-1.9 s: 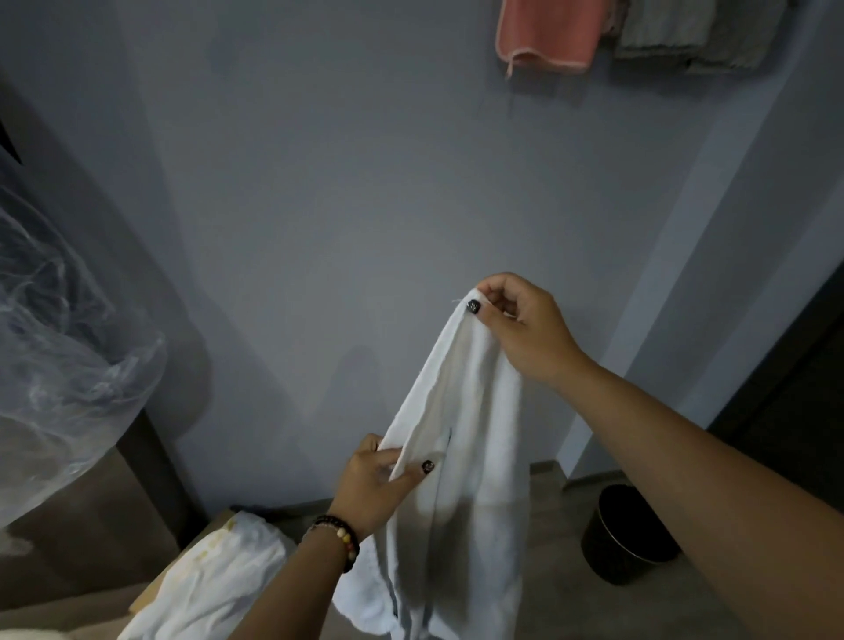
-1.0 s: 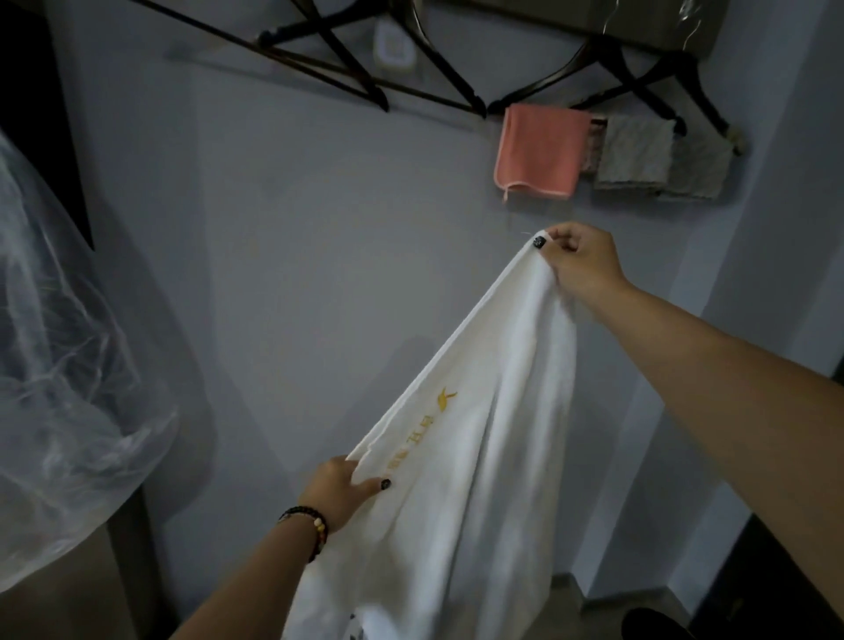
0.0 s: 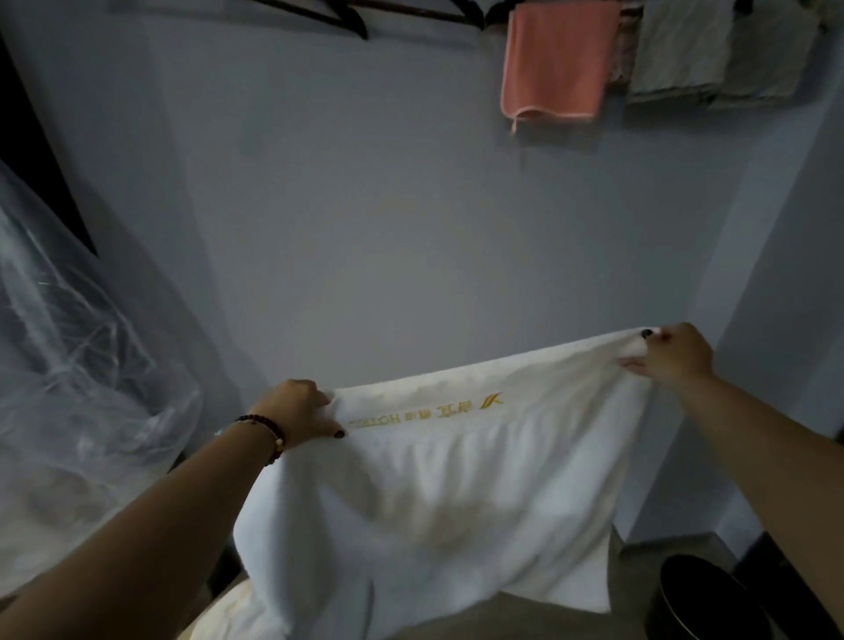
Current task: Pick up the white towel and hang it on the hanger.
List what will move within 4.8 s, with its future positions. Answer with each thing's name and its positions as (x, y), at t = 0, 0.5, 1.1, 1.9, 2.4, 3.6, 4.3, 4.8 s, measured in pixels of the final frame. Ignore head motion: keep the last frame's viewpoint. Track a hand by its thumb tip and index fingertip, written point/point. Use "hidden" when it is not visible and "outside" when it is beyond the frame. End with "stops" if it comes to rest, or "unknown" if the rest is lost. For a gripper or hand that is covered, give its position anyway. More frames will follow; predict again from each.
white towel with gold lettering: (442, 488) (438, 521) (389, 546) (456, 519) (495, 512) (550, 535) (498, 559) (449, 600)
left hand: (345, 428)/(326, 405) (379, 403)/(351, 419) (418, 403)/(377, 409) (405, 474)/(369, 455) (411, 438)/(393, 436) (480, 462)/(481, 459) (354, 437)/(343, 453) (288, 476)/(282, 490)
right hand: (652, 342)/(648, 351) (540, 338)/(537, 343) (406, 445)/(428, 447) (497, 398)/(526, 399) (545, 382)/(579, 384) (609, 412)/(636, 426) (666, 477)/(693, 484) (677, 517)/(691, 527)

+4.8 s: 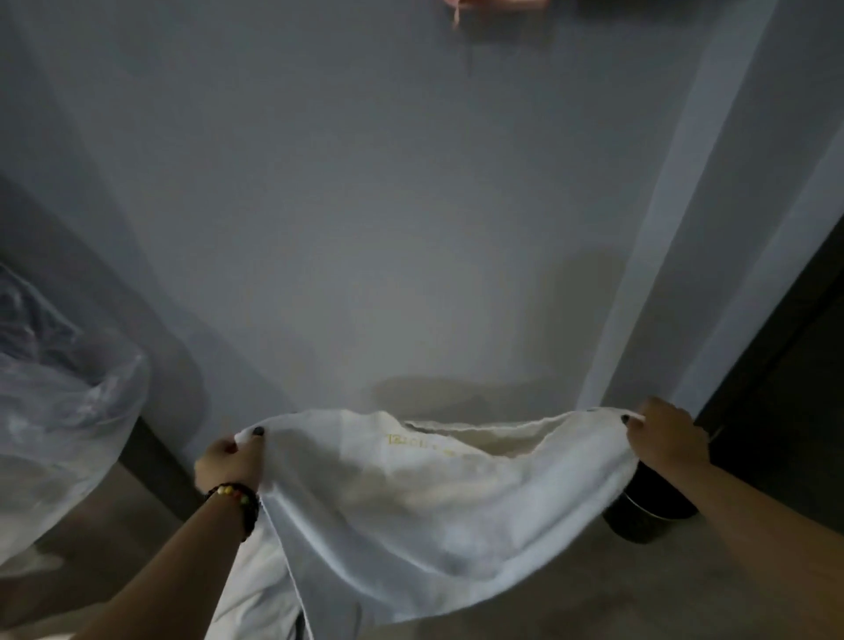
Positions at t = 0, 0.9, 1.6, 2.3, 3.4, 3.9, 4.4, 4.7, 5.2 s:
white towel with gold lettering: (429, 515) (440, 545) (415, 413) (436, 423) (482, 457) (465, 439) (470, 412) (482, 414) (527, 449)
left hand: (253, 427)/(250, 441) (324, 449)/(344, 446) (289, 265)/(272, 283) (237, 377)/(243, 365) (487, 282)/(495, 303) (487, 230)/(464, 258) (357, 159)/(356, 188) (426, 208)/(423, 239) (505, 325)/(498, 332)
right hand: (631, 413)/(643, 420) (538, 453)/(528, 449) (562, 260)/(531, 261) (486, 256)/(515, 222) (521, 354)/(525, 342) (489, 350)/(510, 351) (541, 389)/(577, 407) (551, 288)/(590, 317) (506, 285)/(529, 310)

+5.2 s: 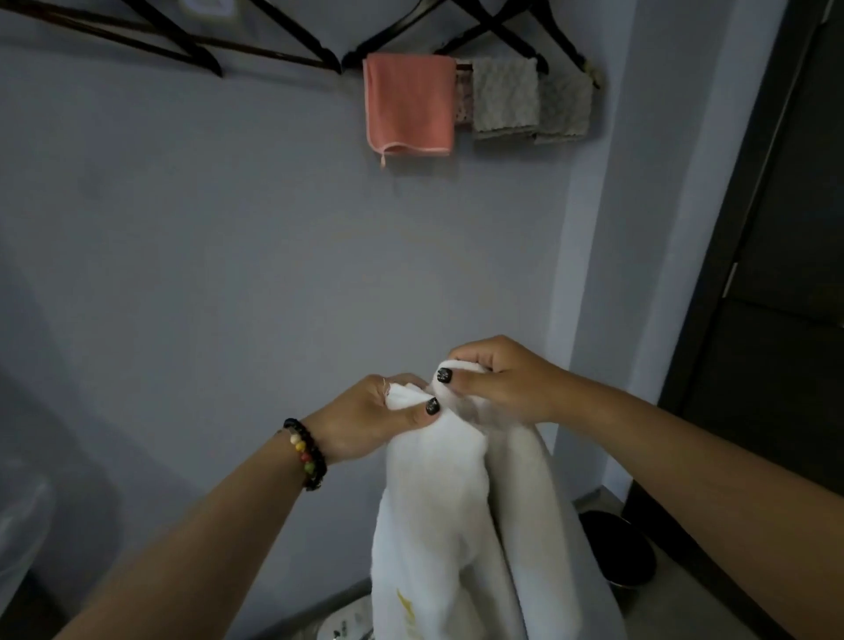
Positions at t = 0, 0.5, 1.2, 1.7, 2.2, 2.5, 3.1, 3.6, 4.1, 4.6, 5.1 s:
white towel with gold lettering: (475, 521) (413, 515) (355, 530) (403, 594) (399, 634) (384, 634) (374, 590) (396, 594) (392, 568) (385, 558) (371, 581)
left hand: (443, 409)/(439, 416) (378, 365)/(367, 375) (188, 405)/(182, 444) (361, 457)/(357, 488) (398, 511)/(400, 533) (377, 489)/(373, 539) (358, 500)/(387, 494) (389, 495)/(405, 497) (396, 482)/(396, 470) (342, 461)/(349, 447) (285, 487)/(291, 477)
right hand: (440, 375)/(461, 394) (473, 443)/(511, 446) (514, 396)/(532, 411) (443, 467)/(455, 455) (416, 543)/(404, 522) (386, 527)/(401, 526) (367, 480)/(362, 453) (388, 484)/(387, 482) (383, 464)/(384, 457) (424, 561)/(428, 537) (473, 525)/(492, 537)

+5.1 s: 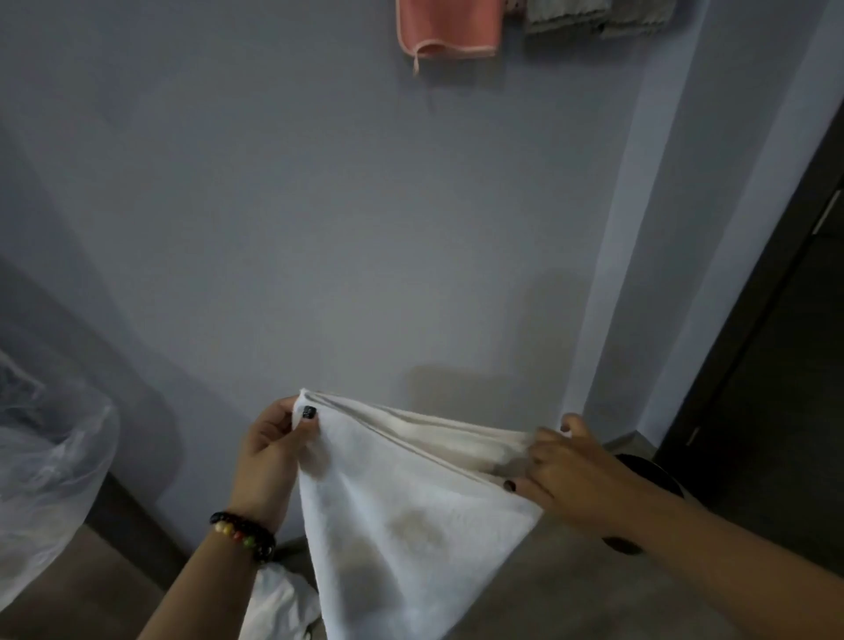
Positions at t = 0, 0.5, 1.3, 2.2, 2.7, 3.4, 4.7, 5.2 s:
white towel with gold lettering: (402, 515) (401, 484) (449, 457) (420, 432) (405, 379) (443, 292) (274, 146) (260, 65)
left hand: (317, 423)/(322, 413) (290, 390)/(298, 392) (269, 323)/(286, 326) (189, 170)/(208, 214) (214, 44)/(189, 93) (256, 140)/(232, 127) (240, 85)/(213, 89) outside
right hand: (507, 470)/(525, 482) (523, 379)/(541, 381) (492, 263)/(540, 244) (542, 215)/(562, 201) (555, 134)/(570, 127) (522, 47)/(549, 42) (283, 15)/(307, 20) outside

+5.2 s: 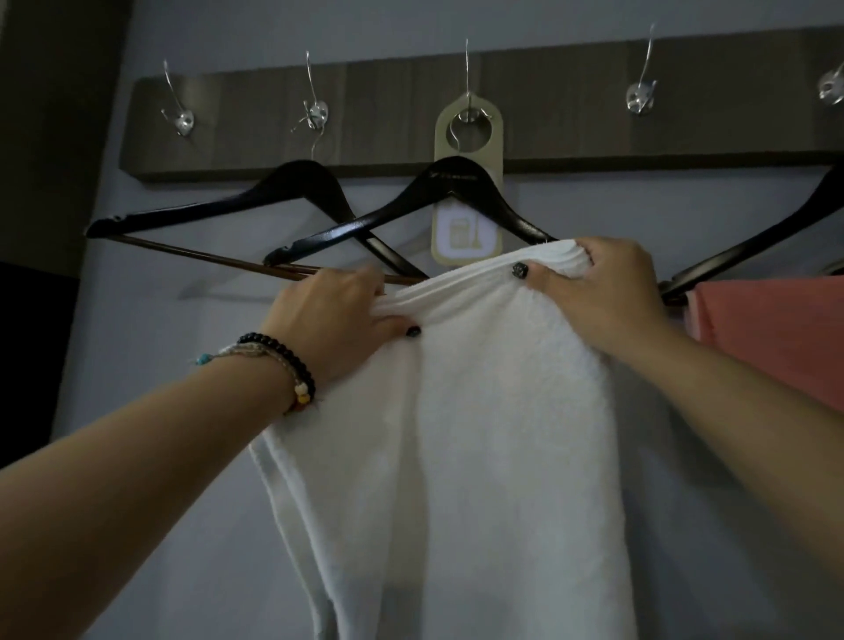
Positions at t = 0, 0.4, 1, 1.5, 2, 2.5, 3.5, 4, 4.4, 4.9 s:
white towel with gold lettering: (462, 455) (486, 471) (502, 459) (403, 409) (413, 400) (411, 397) outside hidden hidden hidden
dark wooden hanger: (455, 187) (455, 187) (455, 187) (455, 187) (446, 187) (453, 140) (409, 355) hidden hidden hidden
left hand: (417, 309)/(378, 298) (409, 396)/(406, 373) (418, 351)/(401, 354) (413, 230)/(393, 218) (399, 239)/(382, 228) (385, 237)/(372, 231) (343, 425)/(325, 419) unknown
right hand: (516, 262)/(549, 274) (519, 295)/(557, 305) (543, 272)/(581, 284) (537, 242)/(568, 257) (533, 243)/(541, 254) (554, 197)/(552, 205) (506, 558)/(581, 591) unknown

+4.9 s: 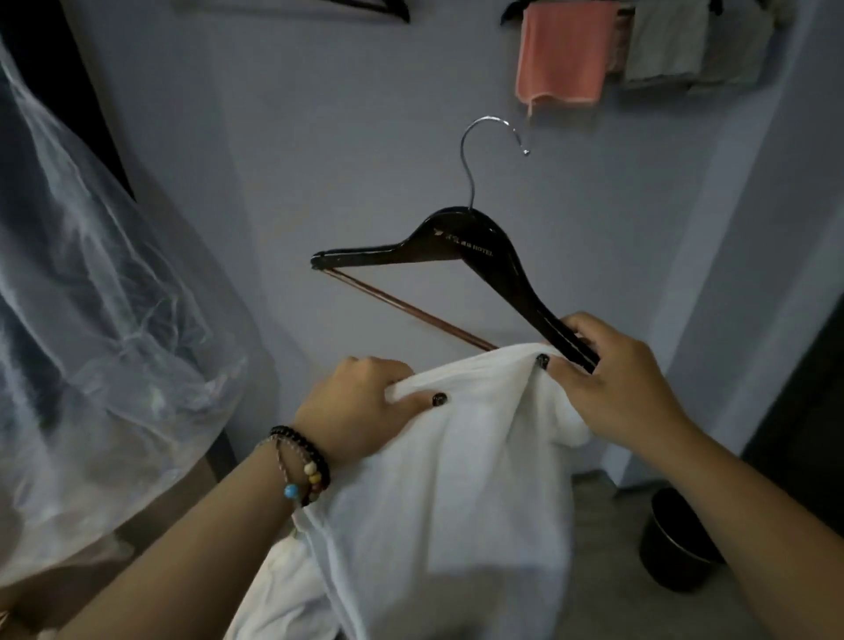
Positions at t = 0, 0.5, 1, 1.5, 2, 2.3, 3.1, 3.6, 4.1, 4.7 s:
white towel with gold lettering: (448, 501) (449, 618) (456, 616) (491, 592) (516, 578) (503, 567) (483, 549) (508, 569) (556, 514) (495, 533)
dark wooden hanger: (459, 243) (441, 361) (467, 462) (470, 516) (485, 485) (478, 475) (409, 480) (442, 485) (443, 442) (518, 401)
left hand: (445, 392)/(419, 396) (480, 526)/(461, 536) (477, 527)/(473, 548) (533, 556)/(503, 500) (526, 509)/(526, 508) (515, 514)/(508, 516) (436, 491)/(422, 485) (451, 506)/(463, 501) (442, 462)/(447, 462) (493, 429)/(498, 421)
right hand: (547, 355)/(547, 344) (527, 467)/(527, 453) (573, 530)/(565, 513) (569, 556)/(564, 539) (531, 518)/(512, 466) (504, 524)/(497, 521) (494, 454)/(519, 487) (525, 433)/(546, 469) (629, 426)/(641, 474) (575, 496)/(593, 522)

